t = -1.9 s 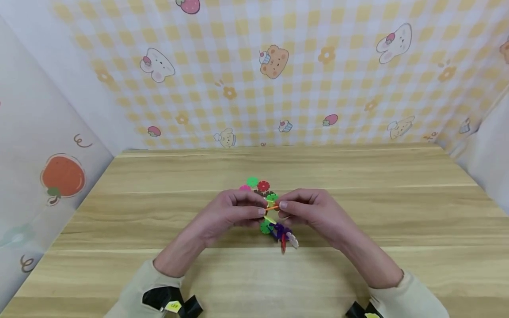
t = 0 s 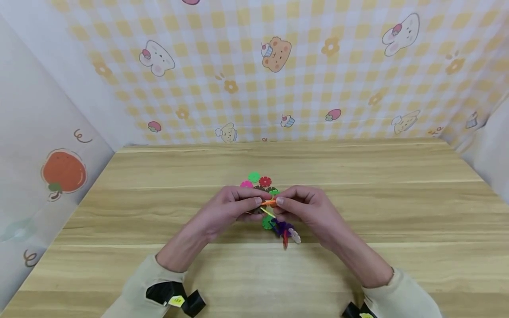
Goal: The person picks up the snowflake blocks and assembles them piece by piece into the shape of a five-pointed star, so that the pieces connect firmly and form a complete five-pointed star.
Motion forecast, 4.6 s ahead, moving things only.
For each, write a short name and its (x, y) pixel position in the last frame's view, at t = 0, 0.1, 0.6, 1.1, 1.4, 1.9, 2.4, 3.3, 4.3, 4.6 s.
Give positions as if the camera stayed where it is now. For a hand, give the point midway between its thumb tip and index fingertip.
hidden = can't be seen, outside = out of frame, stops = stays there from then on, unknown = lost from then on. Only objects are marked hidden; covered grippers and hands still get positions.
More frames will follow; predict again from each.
orange, yellow and brown snowflake block assembly: (268, 206) (268, 206) (268, 205) (268, 206) (268, 206) (268, 203) (275, 195) stops
pink snowflake block: (247, 185) (247, 185) (247, 185) (247, 185) (247, 185) (247, 185) (247, 185) (245, 196) stops
left hand: (265, 201) (264, 202) (265, 200) (265, 201) (265, 201) (261, 195) (238, 185) (240, 203) stops
right hand: (273, 203) (272, 204) (270, 203) (270, 204) (270, 204) (272, 201) (281, 193) (278, 194) stops

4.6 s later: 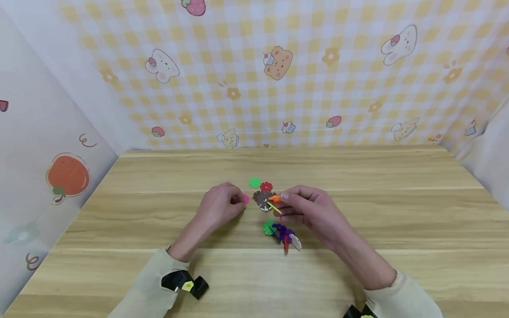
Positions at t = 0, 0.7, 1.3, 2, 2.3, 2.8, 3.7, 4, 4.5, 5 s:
orange, yellow and brown snowflake block assembly: (273, 201) (267, 201) (267, 203) (264, 201) (262, 199) (262, 200) (262, 201) (260, 196) (250, 191) (251, 191)
left hand: (240, 207) (244, 203) (254, 192) (258, 198) (257, 196) (257, 196) (257, 197) (252, 193) (241, 189) (242, 190)
right hand: (277, 199) (271, 200) (270, 201) (265, 200) (263, 198) (263, 198) (262, 198) (271, 189) (280, 168) (265, 178)

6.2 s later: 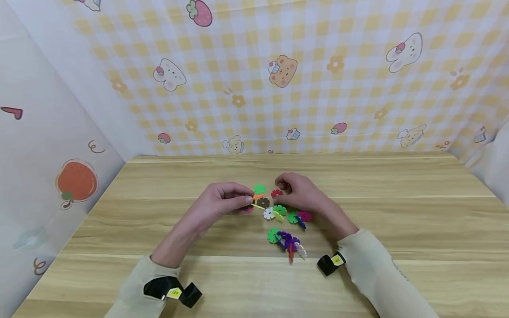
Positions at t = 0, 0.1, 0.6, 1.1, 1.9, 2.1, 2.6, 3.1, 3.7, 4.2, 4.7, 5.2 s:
brown snowflake block: hidden hidden (285, 198) (285, 195) (277, 188) (276, 188) (276, 192) (272, 194) stops

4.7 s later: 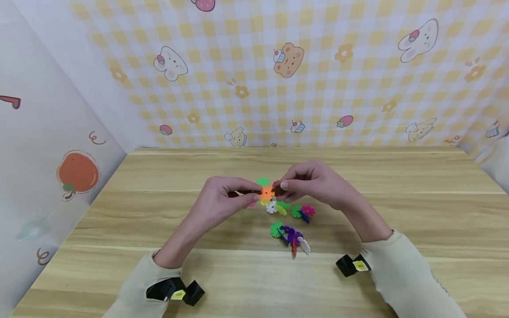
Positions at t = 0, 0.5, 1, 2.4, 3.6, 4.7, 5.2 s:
orange, yellow and brown snowflake block assembly: (266, 194) (268, 199) (267, 193) (257, 195) (249, 190) stops
brown snowflake block: (278, 190) (274, 190) (276, 184) (271, 189) (260, 186) (263, 186) (266, 192)
green, blue and magenta snowflake block assembly: (303, 212) (303, 212) (303, 212) (303, 212) (302, 213) (298, 191) (285, 178)
left hand: (258, 195) (260, 198) (258, 192) (252, 182) (254, 191) (258, 190) (261, 197)
right hand: (277, 188) (275, 190) (278, 186) (273, 193) (297, 207) (294, 191) (281, 183)

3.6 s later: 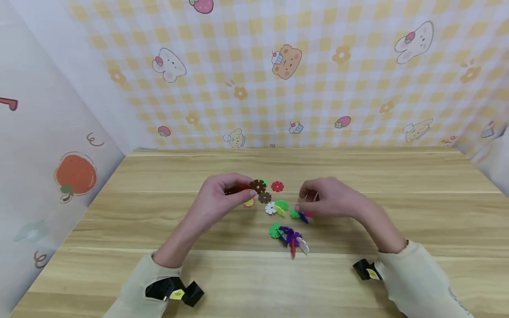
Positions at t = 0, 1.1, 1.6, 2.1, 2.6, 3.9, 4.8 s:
brown snowflake block: (258, 186) (262, 187) (265, 193) stops
green, blue and magenta snowflake block assembly: (301, 214) (297, 191) (284, 179) (281, 178) (279, 182) (277, 183) (283, 175)
left hand: (253, 192) (257, 191) (260, 198) stops
right hand: (296, 208) (293, 191) (280, 183) (278, 183) (274, 186) (273, 188) (278, 179)

